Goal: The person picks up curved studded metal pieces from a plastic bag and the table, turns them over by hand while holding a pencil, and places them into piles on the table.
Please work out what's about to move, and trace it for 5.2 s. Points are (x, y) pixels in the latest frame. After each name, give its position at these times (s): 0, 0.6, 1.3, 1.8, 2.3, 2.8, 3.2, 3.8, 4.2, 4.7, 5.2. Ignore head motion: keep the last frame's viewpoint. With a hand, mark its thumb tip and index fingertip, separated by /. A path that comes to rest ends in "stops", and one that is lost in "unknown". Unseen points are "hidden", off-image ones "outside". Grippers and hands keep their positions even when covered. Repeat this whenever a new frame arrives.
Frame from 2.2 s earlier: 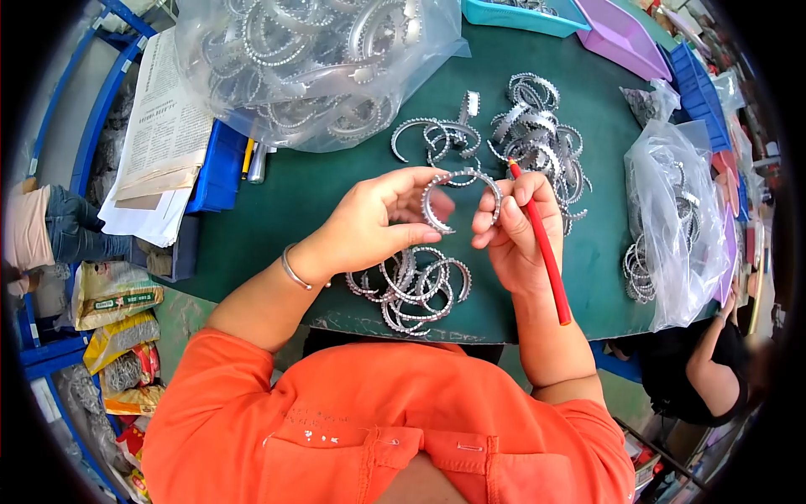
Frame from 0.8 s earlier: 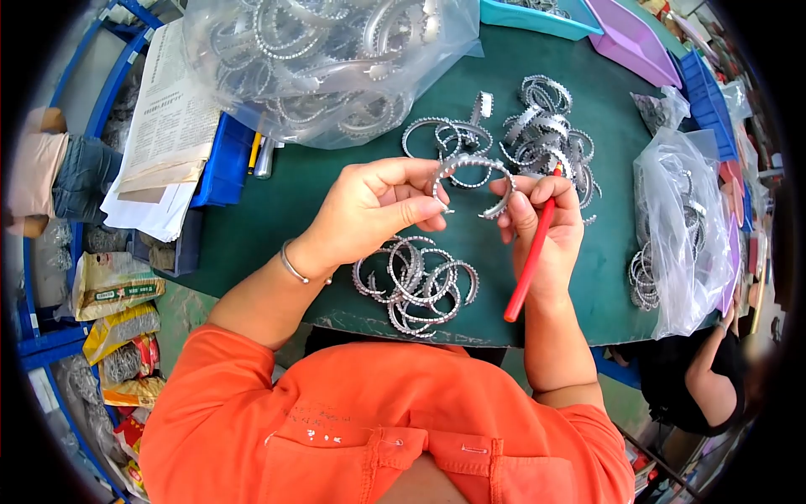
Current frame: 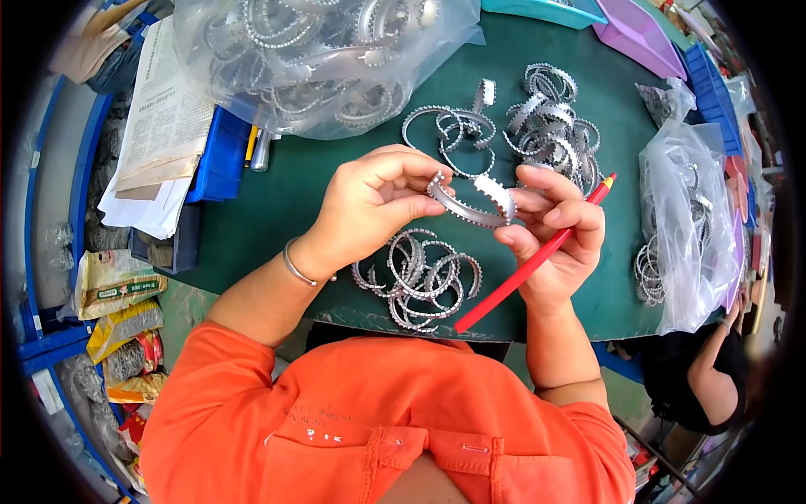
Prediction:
red pencil: (538, 258) (539, 269) (511, 249) (519, 246) (542, 247) (548, 233) (517, 258) (535, 308) (548, 309) (545, 284) (531, 276)
studded silver open bangle: (472, 202) (477, 210) (472, 190) (444, 96) hidden hidden hidden hidden hidden hidden hidden
studded silver open bangle: (431, 126) (431, 126) (431, 126) (431, 126) (431, 126) (458, 142) (450, 207) (461, 257) (478, 254) (487, 234) (475, 224)
left hand: (433, 207)/(446, 175) (441, 222)/(450, 190) (430, 209)/(435, 174) (394, 131)/(408, 73) outside (455, 127)/(468, 121) (424, 190)/(440, 172) (419, 268)/(429, 227) (434, 264)/(443, 223) (439, 246)/(448, 206) (456, 237)/(468, 201)
right hand: (499, 237)/(549, 216) (492, 249)/(546, 223) (485, 204)/(490, 174) (511, 200)/(519, 189) (540, 196)/(548, 191) (549, 185)/(557, 179) (505, 207)/(509, 194) (511, 252)/(523, 248) (524, 255)/(537, 252) (529, 238)/(544, 235) (504, 233)/(529, 230)

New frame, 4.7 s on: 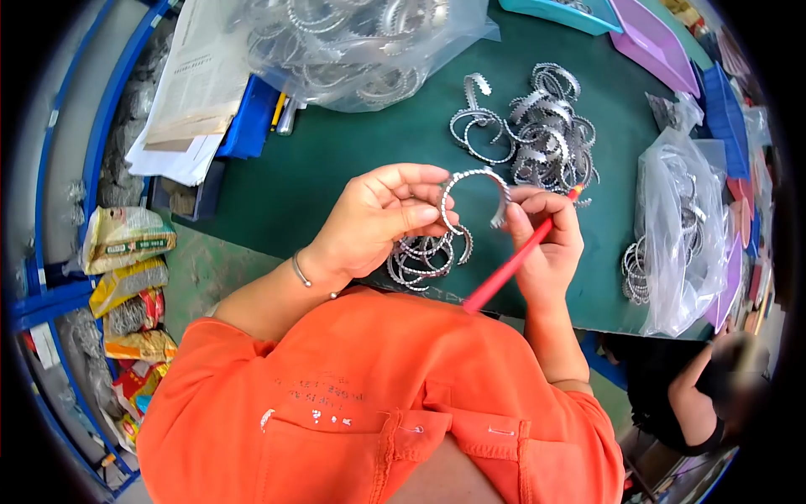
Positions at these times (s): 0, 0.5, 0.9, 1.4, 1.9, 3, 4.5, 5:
red pencil: (523, 252) (508, 240) (557, 240) (544, 254) (533, 263) (529, 266) (595, 136) (531, 221)
studded silver open bangle: (490, 141) (490, 141) (490, 141) (490, 141) (490, 141) (490, 141) (531, 113) (470, 189)
left hand: (432, 206)/(443, 175) (447, 199)/(460, 171) (440, 202)/(456, 168) (436, 216)/(455, 171) (436, 221)/(457, 177) (428, 206)/(429, 181) outside (440, 171)/(449, 170)
right hand: (511, 210)/(525, 209) (488, 201)/(509, 201) (527, 190)/(540, 190) (520, 201)/(534, 202) (517, 210)/(534, 213) (500, 239)/(537, 218) (578, 107)/(588, 108) (524, 175)/(537, 176)

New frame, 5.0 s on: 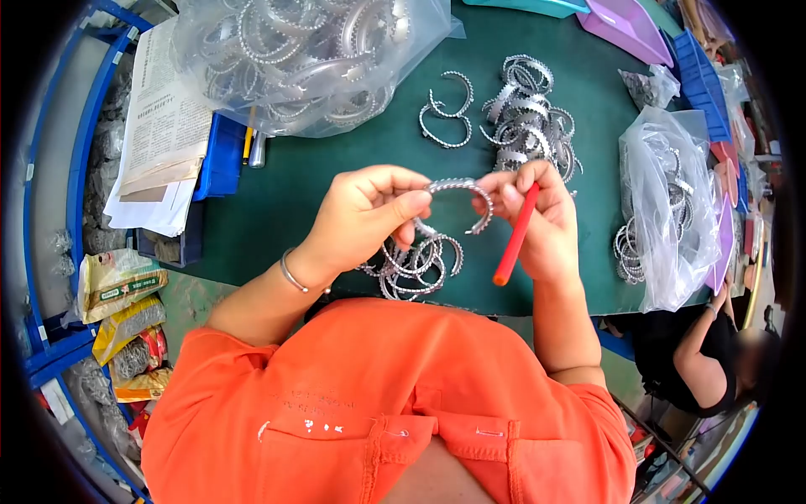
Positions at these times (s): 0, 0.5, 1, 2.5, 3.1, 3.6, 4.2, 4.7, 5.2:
red pencil: (519, 231) (562, 241) (514, 262) (541, 255) (526, 263) (523, 264) (526, 265) (515, 263) (519, 263)
studded silver open bangle: (453, 207) (436, 219) (444, 224) (460, 222) (453, 224) (459, 223) (467, 227) (467, 224) (398, 112)
left hand: (421, 193)/(430, 189) (402, 197)/(416, 195) (404, 199)/(425, 196) (417, 208)/(436, 201) (409, 201)/(432, 200) (416, 219)/(424, 198) (421, 235)/(429, 210) (427, 241)/(436, 214) (364, 147)/(352, 118)
right hand: (507, 185)/(521, 183) (513, 197)/(518, 199) (489, 223)/(513, 221) (509, 208)/(525, 213) (500, 211)/(518, 218) (496, 236)/(533, 228) (503, 236)/(525, 203) (491, 235)/(504, 209) (489, 234)/(504, 200)

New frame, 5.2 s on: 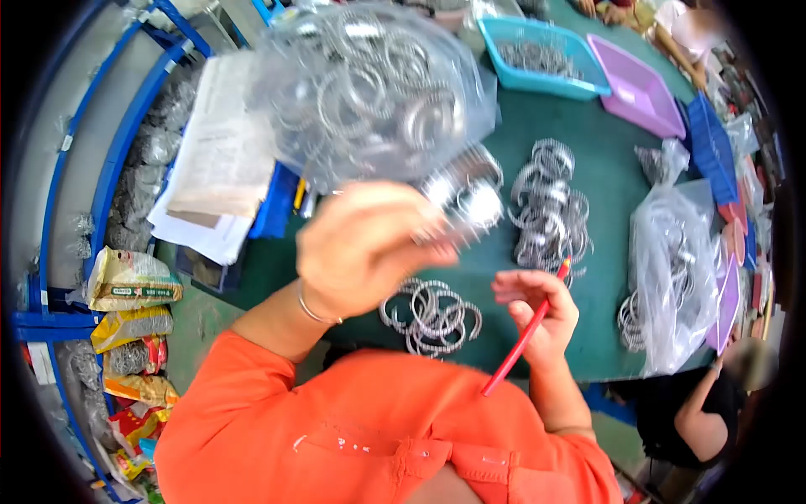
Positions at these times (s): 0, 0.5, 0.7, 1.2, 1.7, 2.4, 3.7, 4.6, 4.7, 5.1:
red pencil: (529, 329) (526, 263) (486, 242) (549, 268) (535, 302) (503, 265) (540, 318) (523, 310) (520, 318) (545, 319)
studded silver open bangle: (460, 217) (394, 27) (395, 33) hidden hidden hidden hidden hidden hidden hidden
studded silver open bangle: (478, 210) (478, 210) (477, 204) (497, 241) (488, 264) (442, 237) (475, 284) (471, 285) (472, 285) (481, 285)
studded silver open bangle: (479, 168) (479, 168) (479, 168) (470, 249) (475, 285) (486, 267) (483, 238) stops
left hand: (425, 231)/(425, 213) (393, 74)/(395, 58) (403, 39)/(417, 10) (466, 250)/(478, 205) (471, 250)/(478, 240) (412, 230)/(422, 225) (435, 269)/(455, 264) (435, 268)/(456, 265) (440, 274)/(457, 265) (442, 259)/(455, 241)
right hand: (507, 304)/(522, 277) (525, 247)/(522, 239) (497, 229)/(491, 227) (526, 240)/(542, 240) (523, 262)/(535, 262) (505, 256)/(507, 251) (519, 270)/(533, 277) (513, 274)/(533, 281) (508, 280)/(528, 290) (518, 287)/(535, 283)

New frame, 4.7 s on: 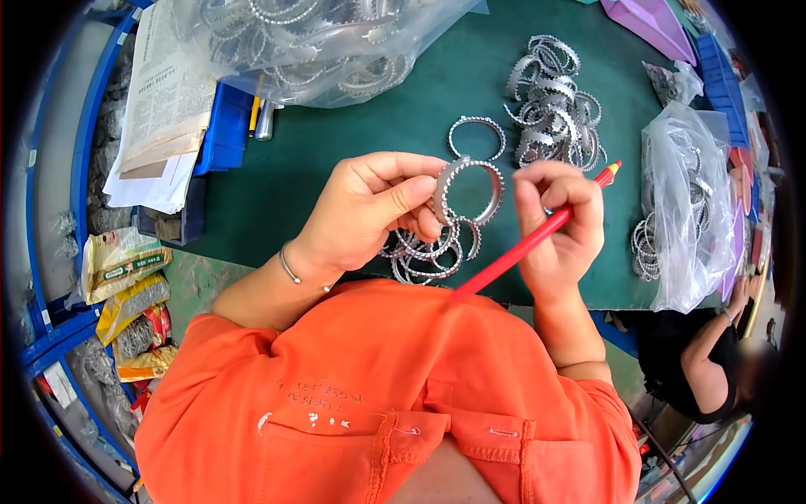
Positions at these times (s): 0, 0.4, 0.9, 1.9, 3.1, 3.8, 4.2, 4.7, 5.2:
red pencil: (535, 237) (569, 240) (565, 232) (544, 242) (554, 205) hidden hidden hidden hidden
studded silver open bangle: (469, 193) (481, 191) (479, 190) (467, 195) (484, 168) (487, 145) (475, 138) stops
left hand: (424, 180)/(447, 168) (425, 160)/(441, 137) (421, 170)/(449, 166) (419, 158)/(438, 172) (446, 185)/(453, 152) (447, 166)/(452, 142) (439, 162)/(442, 138) unknown
right hand: (517, 187)/(544, 201) (533, 195)/(553, 191) (529, 188)/(544, 190) (520, 192)/(540, 194) (510, 186)/(543, 165) unknown

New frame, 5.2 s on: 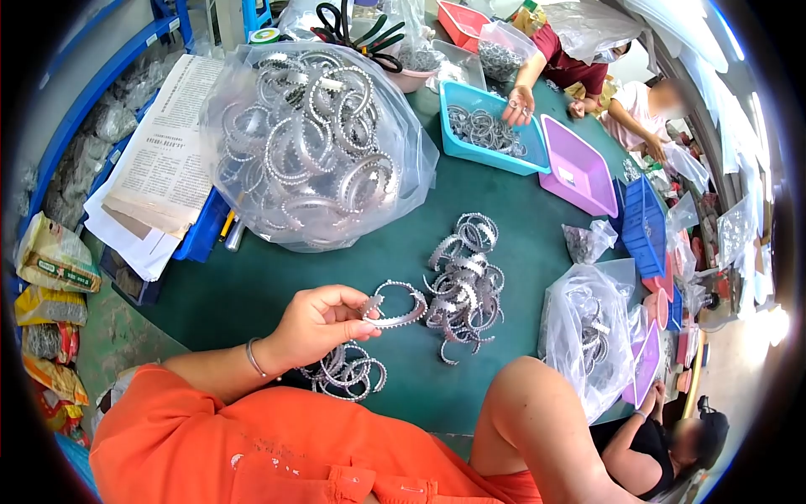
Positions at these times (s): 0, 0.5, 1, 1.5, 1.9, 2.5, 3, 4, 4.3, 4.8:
red pencil: hidden hidden hidden hidden (597, 383) (519, 181) (463, 313) (429, 343) (425, 343) (428, 337)
studded silver open bangle: (394, 311) (396, 315) (395, 315) (393, 315) (392, 313) (384, 314) (382, 304) (386, 316) (375, 318) (311, 299)
left hand: (367, 326)/(371, 309) (366, 328)/(371, 311) (365, 330)/(370, 312) (363, 329)/(370, 312) (363, 324)/(366, 307) (352, 320)/(358, 301) (348, 311)/(355, 288) (360, 327)/(366, 304) (348, 319)/(357, 298) (290, 304)/(293, 287)

